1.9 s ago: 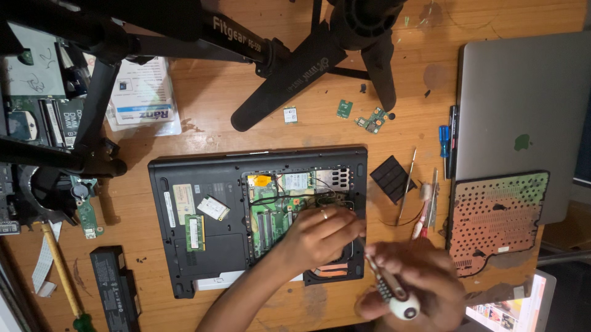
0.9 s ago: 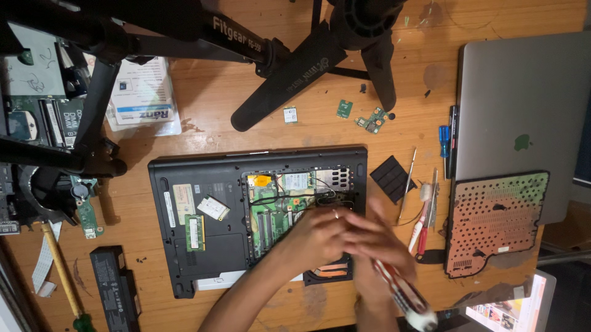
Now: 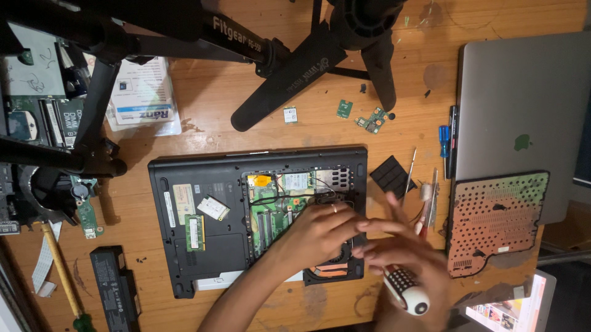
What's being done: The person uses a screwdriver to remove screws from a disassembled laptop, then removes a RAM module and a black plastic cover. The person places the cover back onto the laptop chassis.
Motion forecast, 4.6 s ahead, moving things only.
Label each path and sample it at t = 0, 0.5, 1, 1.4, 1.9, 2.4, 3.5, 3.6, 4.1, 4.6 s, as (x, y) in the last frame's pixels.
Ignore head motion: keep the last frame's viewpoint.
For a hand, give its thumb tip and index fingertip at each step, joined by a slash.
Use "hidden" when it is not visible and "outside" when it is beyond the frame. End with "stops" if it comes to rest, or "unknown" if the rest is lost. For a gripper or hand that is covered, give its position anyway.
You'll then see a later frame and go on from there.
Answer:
screwdriver with stars-and-stripes handle: (399, 284) (396, 293) (386, 291) (388, 285) (391, 289) (391, 283) (381, 289) (385, 289) (393, 272) (391, 275)
left hand: (343, 229)/(357, 225) (360, 231)/(359, 227) (350, 221)/(353, 230) (342, 223)/(352, 225) (342, 224)/(350, 229) (340, 226)/(355, 225) (344, 231)/(355, 228) (352, 227)/(356, 228) (347, 223)/(348, 230) (341, 226)/(355, 226)
right hand: (356, 266)/(364, 260) (350, 282)/(361, 262) (347, 266)/(361, 257) (349, 270)/(372, 264) (356, 258)/(362, 261) (365, 262)/(369, 256) (351, 268)/(376, 254) (348, 278)/(363, 255) (349, 270)/(363, 241) (359, 267)/(370, 253)

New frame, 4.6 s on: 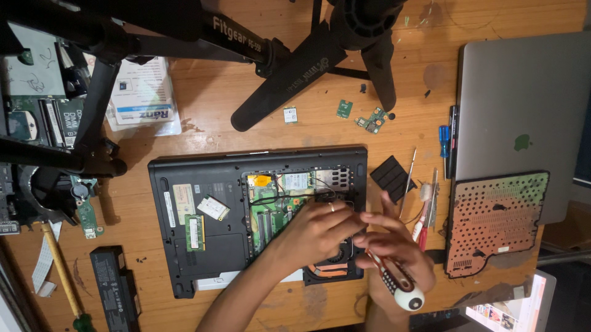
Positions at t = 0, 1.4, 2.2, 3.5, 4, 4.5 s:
screwdriver with stars-and-stripes handle: (392, 275) (386, 280) (387, 287) (390, 282) (384, 278) (456, 299)
left hand: (342, 226)/(355, 226) (350, 232)/(351, 229) (352, 229)/(355, 224) (352, 227)/(355, 231) (342, 224)/(349, 229) (362, 233)/(357, 214)
right hand: (360, 267)/(371, 253) (348, 271)/(350, 246) (352, 271)/(365, 253) (355, 260)/(354, 254) (353, 249)/(353, 236) (410, 267)/(415, 264)

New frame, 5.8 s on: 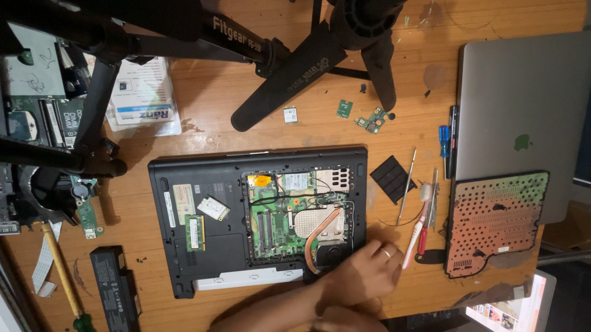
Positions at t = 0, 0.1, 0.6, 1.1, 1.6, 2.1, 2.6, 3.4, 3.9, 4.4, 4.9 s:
screwdriver with stars-and-stripes handle: hidden hidden hidden hidden (439, 291) (444, 298) (412, 290) (366, 302) (363, 302) (361, 298) (367, 298)
left hand: (388, 278)/(390, 261) (390, 274)/(393, 262) (398, 270)/(395, 261) (371, 259)/(378, 252) (327, 241)/(329, 238) (329, 242)/(331, 239) (320, 229)/(331, 219) (355, 301)/(350, 276) (350, 275)/(349, 274) (343, 270)/(350, 267) (349, 270)/(353, 272)
right hand: (382, 302)/(376, 290) (376, 303)/(371, 291) (352, 303)/(347, 290) (424, 325)/(418, 312) (389, 276)/(382, 261) (388, 283)/(384, 263) (353, 256)/(352, 257) (334, 252)/(340, 254) (324, 264)/(332, 260) (340, 263)/(345, 252) (340, 264)/(345, 252)

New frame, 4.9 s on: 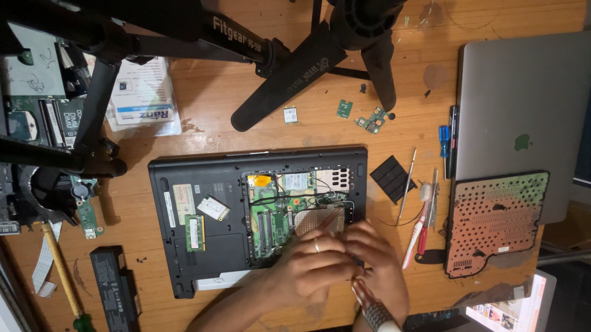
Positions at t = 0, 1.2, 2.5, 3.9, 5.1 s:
screwdriver with stars-and-stripes handle: (366, 299) (360, 300) (377, 328) (448, 315) (462, 314)
left hand: (348, 270)/(352, 273) (350, 271)/(347, 270) (349, 277)/(346, 274) (197, 286)/(186, 298) (169, 279)/(157, 258)
right hand: (339, 265)/(344, 252) (333, 256)/(344, 252) (350, 322)/(351, 312) (465, 320)/(462, 314) (468, 315)/(447, 313)

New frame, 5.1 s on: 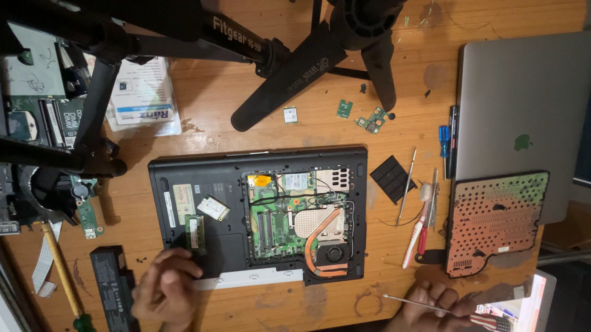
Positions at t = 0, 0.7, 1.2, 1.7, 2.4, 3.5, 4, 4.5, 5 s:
screwdriver with stars-and-stripes handle: (462, 315) (459, 315) (460, 315) (443, 311) (423, 270) (424, 265) stops
green RAM module with white label: (195, 232) (195, 232) (195, 232) (195, 232) (190, 240) (262, 280) (291, 242) (278, 258) (269, 260)
left hand: (168, 280)/(157, 260) (123, 267)/(72, 271) (129, 257)/(117, 283) (186, 244)/(176, 237) (192, 248)/(177, 236) (252, 279)/(253, 271) (209, 264)/(208, 256) (236, 264)/(237, 248) (259, 268)/(255, 250)
right hand: (468, 316)/(447, 314) (469, 321)/(445, 313) (468, 322)/(445, 313) (434, 300)/(428, 302) (409, 279)/(416, 286) (277, 294)/(282, 281) (292, 253)/(297, 225) (284, 265)/(275, 256) (279, 280)/(277, 257)

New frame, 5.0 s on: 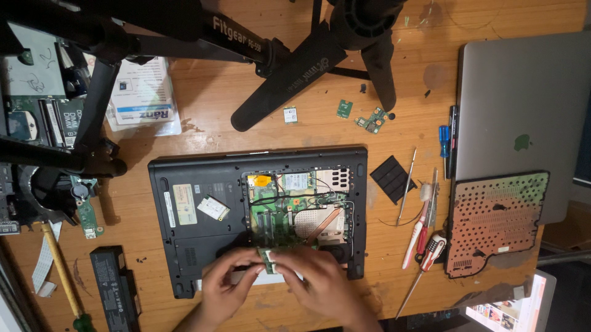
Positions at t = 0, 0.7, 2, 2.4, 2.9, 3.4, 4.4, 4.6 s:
green RAM module with white label: (269, 260) (282, 230) stops
left hand: (259, 268)/(254, 250) (234, 262)/(230, 246) (286, 251)/(280, 212) (286, 252)/(283, 214) (288, 251)/(283, 212) (241, 240)/(240, 223) (238, 247)/(249, 237) (242, 249)/(254, 238)
right hand: (278, 279)/(277, 257) (287, 244)/(291, 220) (282, 242)/(283, 223) (288, 238)/(300, 229) (289, 233)/(299, 230) (287, 233)/(306, 234) (284, 231)/(303, 229) (311, 245)/(332, 244)

